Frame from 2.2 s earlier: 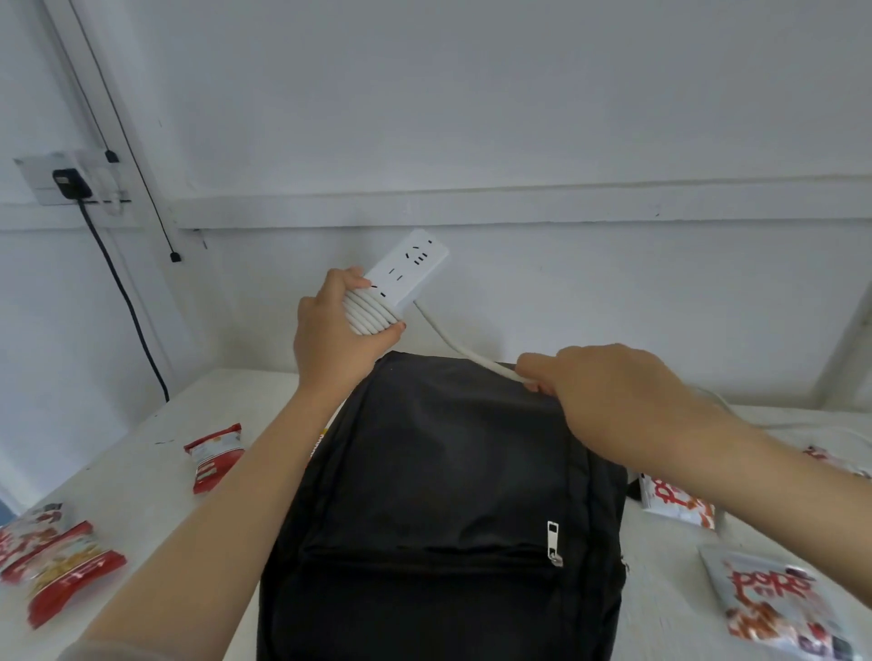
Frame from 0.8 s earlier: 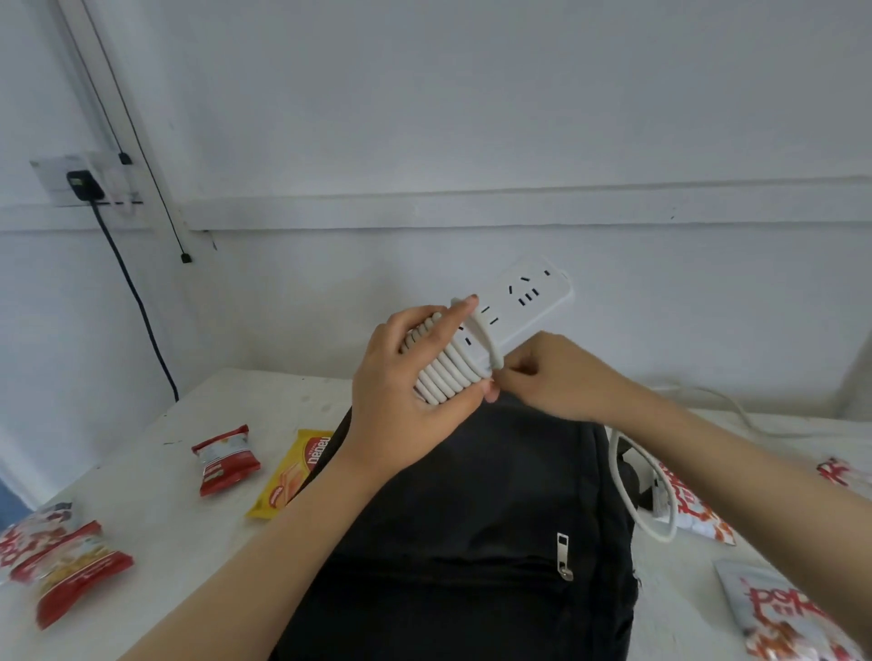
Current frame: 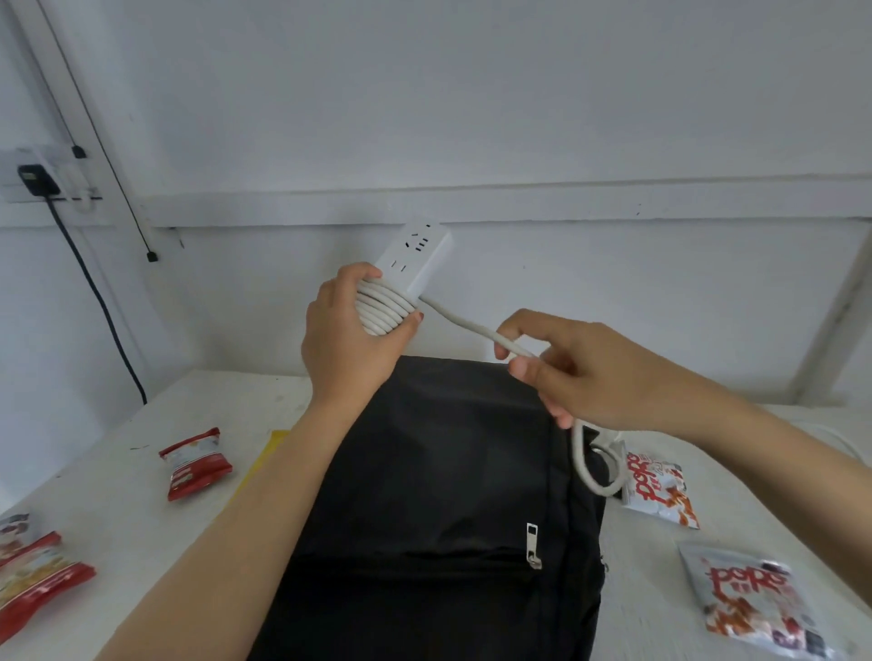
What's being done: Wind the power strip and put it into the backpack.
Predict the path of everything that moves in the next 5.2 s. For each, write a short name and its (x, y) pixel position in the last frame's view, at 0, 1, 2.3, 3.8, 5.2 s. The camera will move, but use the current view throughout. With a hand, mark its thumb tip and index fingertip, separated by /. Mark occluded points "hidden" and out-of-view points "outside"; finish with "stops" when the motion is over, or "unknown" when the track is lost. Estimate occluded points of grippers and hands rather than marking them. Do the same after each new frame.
white power strip with cord: (401, 278) (484, 340) (429, 304) (452, 275) (516, 336)
left hand: (419, 313)/(379, 271) (477, 391)/(468, 310) (444, 348)/(396, 290) (463, 333)/(429, 263) (497, 381)/(516, 301)
right hand: (507, 356)/(504, 364) (473, 286)/(494, 289) (520, 335)/(527, 343) (483, 288)/(487, 312) (482, 240)/(514, 237)

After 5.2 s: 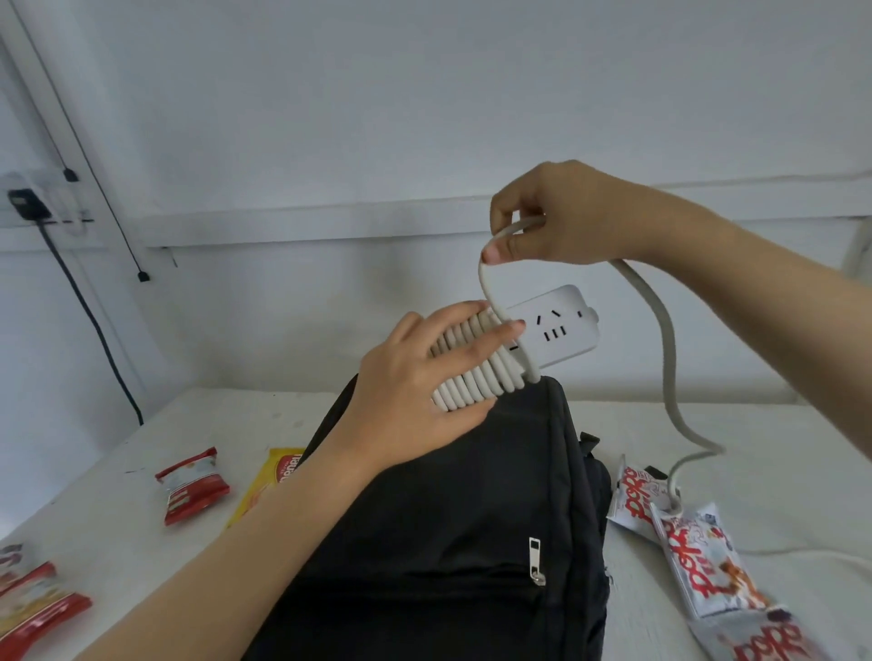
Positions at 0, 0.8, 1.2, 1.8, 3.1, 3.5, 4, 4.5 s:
white power strip with cord: (510, 349) (402, 293) (392, 296) (443, 312) (413, 298) (447, 303) (513, 319) (513, 317)
left hand: (493, 394)/(508, 314) (426, 341)/(385, 280) (421, 329)/(373, 280) (441, 348)/(437, 293) (431, 337)/(395, 279) (451, 346)/(433, 290) (503, 367)/(484, 255) (514, 372)/(508, 285)
right hand: (472, 254)/(504, 250) (510, 331)/(498, 347) (511, 334)/(513, 350) (493, 294)/(489, 305) (516, 349)/(512, 359) (546, 295)/(537, 309) (527, 260)/(522, 265) (519, 256)/(524, 252)

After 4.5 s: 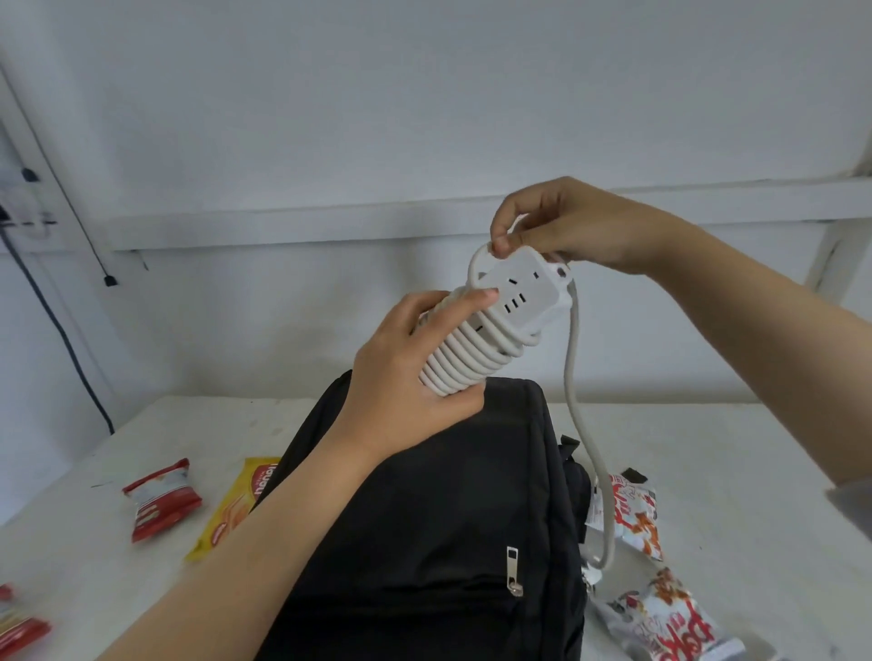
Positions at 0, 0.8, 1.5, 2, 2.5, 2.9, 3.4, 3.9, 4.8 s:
white power strip with cord: (488, 323) (394, 301) (480, 373) (409, 330) (371, 337) (394, 373) (440, 422) (381, 384) (391, 407)
left hand: (489, 378)/(482, 291) (411, 341)/(373, 257) (470, 433)/(490, 323) (433, 386)/(390, 282) (399, 372)/(357, 289) (392, 412)/(401, 337) (426, 477)/(410, 318) (401, 449)/(379, 344) (410, 439)/(300, 348)
right hand: (493, 260)/(498, 256) (494, 337)/(496, 351) (468, 304)/(489, 298) (478, 360)/(477, 355) (504, 375)/(508, 380) (497, 344)/(503, 358) (431, 346)/(426, 308) (453, 258)/(420, 248) (366, 364)/(398, 266)

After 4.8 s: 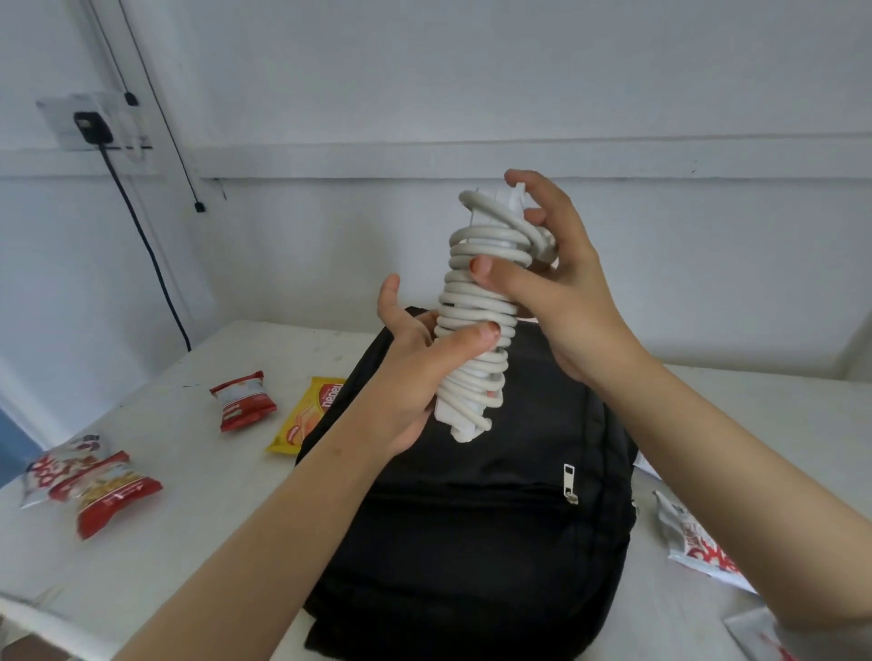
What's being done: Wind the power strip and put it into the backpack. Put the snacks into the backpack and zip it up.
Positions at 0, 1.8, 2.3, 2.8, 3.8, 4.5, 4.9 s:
white power strip with cord: (481, 313) (375, 554) (396, 553) (408, 553) hidden hidden hidden
black backpack: (470, 484) (431, 480) (440, 483) (443, 482) (426, 481) (441, 485) (441, 485)
white Pops snack packet: (699, 542) (699, 542) (699, 542) (699, 542) (699, 542) (729, 554) (699, 442)
white Pops snack packet: (760, 636) (760, 636) (760, 636) (760, 636) (760, 636) outside (864, 609)
left hand: (501, 340)/(391, 262) (363, 453)/(392, 420) (350, 359)/(381, 345) (360, 371)/(390, 328) (352, 603)/(398, 554) (725, 596)/(756, 530) (701, 476)/(730, 435)
right hand: (471, 263)/(503, 178) (309, 563)/(346, 483) unknown

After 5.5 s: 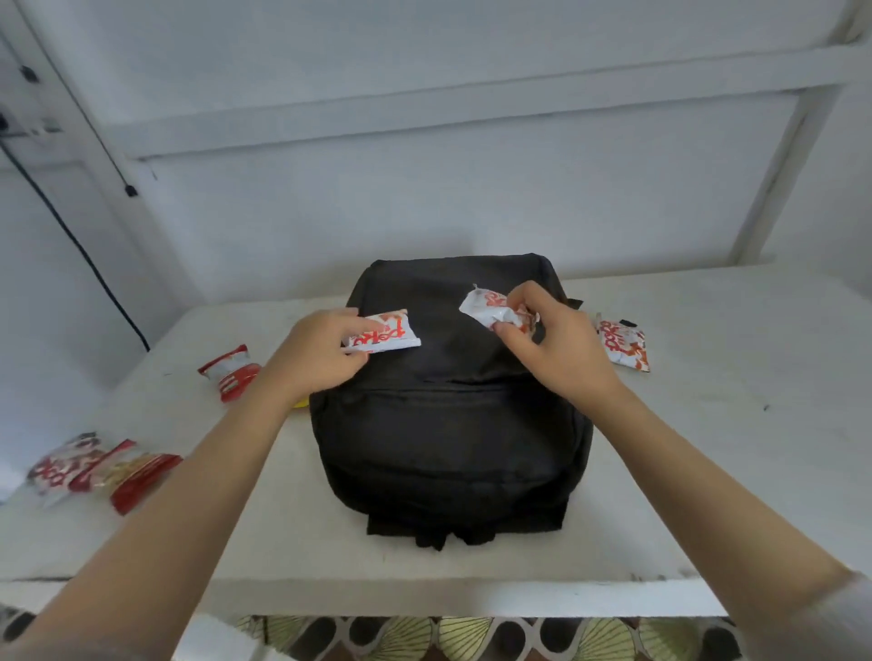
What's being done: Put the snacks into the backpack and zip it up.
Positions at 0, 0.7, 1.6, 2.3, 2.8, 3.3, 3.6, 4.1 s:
black backpack: (450, 395) (450, 395) (435, 404) (431, 403) (446, 400) (457, 397) (463, 399) (446, 401)
white Pops snack packet: (621, 343) (621, 343) (621, 343) (621, 343) (621, 343) (618, 340) (603, 321) (470, 349)
white Pops snack packet: (496, 309) (497, 329) (394, 359) (446, 327) hidden hidden hidden hidden
left hand: (368, 353)/(380, 318) (411, 330)/(416, 337) (394, 288)/(398, 292) (389, 272)/(393, 276) (443, 347)/(471, 335) (473, 362)/(481, 346) (471, 328)/(479, 318) (464, 264)/(467, 255)
right hand: (498, 320)/(507, 312) (514, 329)/(520, 317) (396, 376)/(393, 346) (414, 355)/(443, 336) (597, 340)/(576, 334) (629, 355)/(619, 341) (615, 333)/(610, 320) (489, 367)/(492, 356)

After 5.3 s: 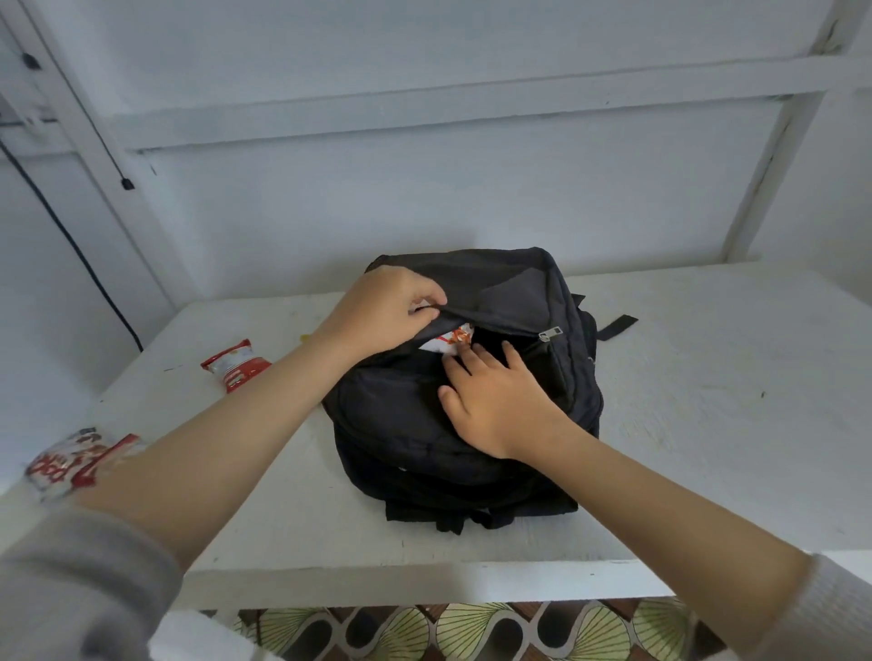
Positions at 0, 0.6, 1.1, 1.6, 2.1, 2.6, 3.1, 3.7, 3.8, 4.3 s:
black backpack: (466, 384) (469, 383) (469, 382) (464, 385) (466, 385) (470, 385) (472, 381) (479, 353) stops
white Pops snack packet: (389, 312) (389, 312) (399, 314) (424, 292) (422, 341) (418, 333) (420, 329) hidden hidden hidden
red and yellow snack packet: (112, 459) (112, 459) (112, 459) (112, 459) (112, 459) (112, 459) (112, 459) (147, 465) (144, 468) (147, 403)
left hand: (433, 307)/(446, 295) (386, 363)/(389, 351) (392, 364)/(397, 338) (389, 270)/(397, 268) (388, 259)/(393, 258) (388, 272)/(392, 271) (389, 298)/(395, 296) (162, 481)/(136, 451) (147, 497)/(126, 454) (149, 429)/(123, 386)
right hand: (443, 387)/(442, 351) (453, 312)/(453, 329) (416, 303)/(411, 293) (462, 293)/(454, 286) (444, 335)/(443, 328) (412, 369)/(419, 346) (414, 372)/(423, 335) (230, 381)/(232, 357) (226, 385)/(234, 360) (235, 360)/(248, 336)

